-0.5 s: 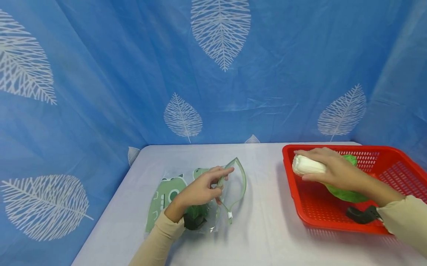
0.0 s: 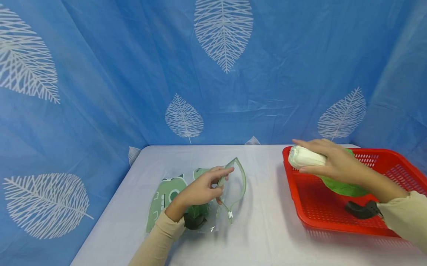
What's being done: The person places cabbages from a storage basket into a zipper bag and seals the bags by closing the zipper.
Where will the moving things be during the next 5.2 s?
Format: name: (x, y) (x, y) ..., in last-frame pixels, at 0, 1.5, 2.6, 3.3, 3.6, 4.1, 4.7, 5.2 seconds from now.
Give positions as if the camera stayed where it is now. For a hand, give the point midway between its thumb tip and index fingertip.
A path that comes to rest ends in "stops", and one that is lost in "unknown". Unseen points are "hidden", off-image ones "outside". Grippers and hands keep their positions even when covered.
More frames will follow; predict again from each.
green and white napa cabbage: (329, 168) (253, 186) (240, 194) (235, 188) (232, 185) (224, 184) (211, 163) (218, 149)
clear zipper bag with green dinosaur print: (195, 199) (188, 196) (187, 197) (187, 195) (187, 195) (188, 194) (188, 186) (205, 184)
left hand: (230, 179) (222, 171) (217, 169) (215, 169) (218, 170) (217, 168) (196, 149) (191, 136)
right hand: (299, 157) (238, 168) (242, 190) (237, 185) (233, 180) (224, 176) (263, 154) (251, 140)

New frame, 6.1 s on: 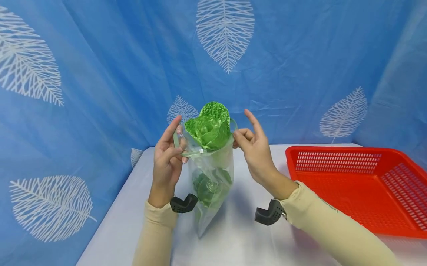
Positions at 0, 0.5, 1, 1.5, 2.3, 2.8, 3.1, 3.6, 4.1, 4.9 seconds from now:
green and white napa cabbage: (211, 142) (208, 145) (205, 135) (192, 140) (182, 175) (200, 189) (204, 192) stops
clear zipper bag with green dinosaur print: (209, 175) (210, 165) (209, 151) (192, 148) (172, 186) (190, 200) (194, 200) (191, 201) stops
left hand: (182, 131) (181, 123) (175, 114) (165, 110) (183, 149) (240, 183) (248, 187) (241, 180) (236, 211) (226, 204)
right hand: (240, 120) (236, 113) (231, 91) (230, 104) (216, 152) (249, 182) (249, 190) (250, 192) (244, 195) (235, 199)

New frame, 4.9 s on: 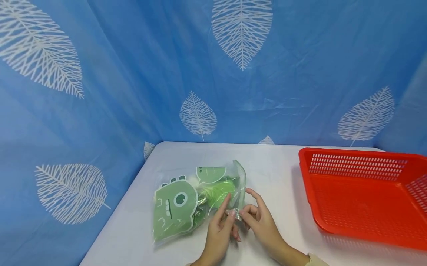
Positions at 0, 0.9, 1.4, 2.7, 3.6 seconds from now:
clear zipper bag with green dinosaur print: (199, 199) (197, 201) (200, 201) (211, 196) (212, 194)
left hand: (235, 204) (235, 210) (239, 213) (249, 222) (249, 221)
right hand: (245, 199) (245, 196) (245, 192) (258, 173) (259, 155)

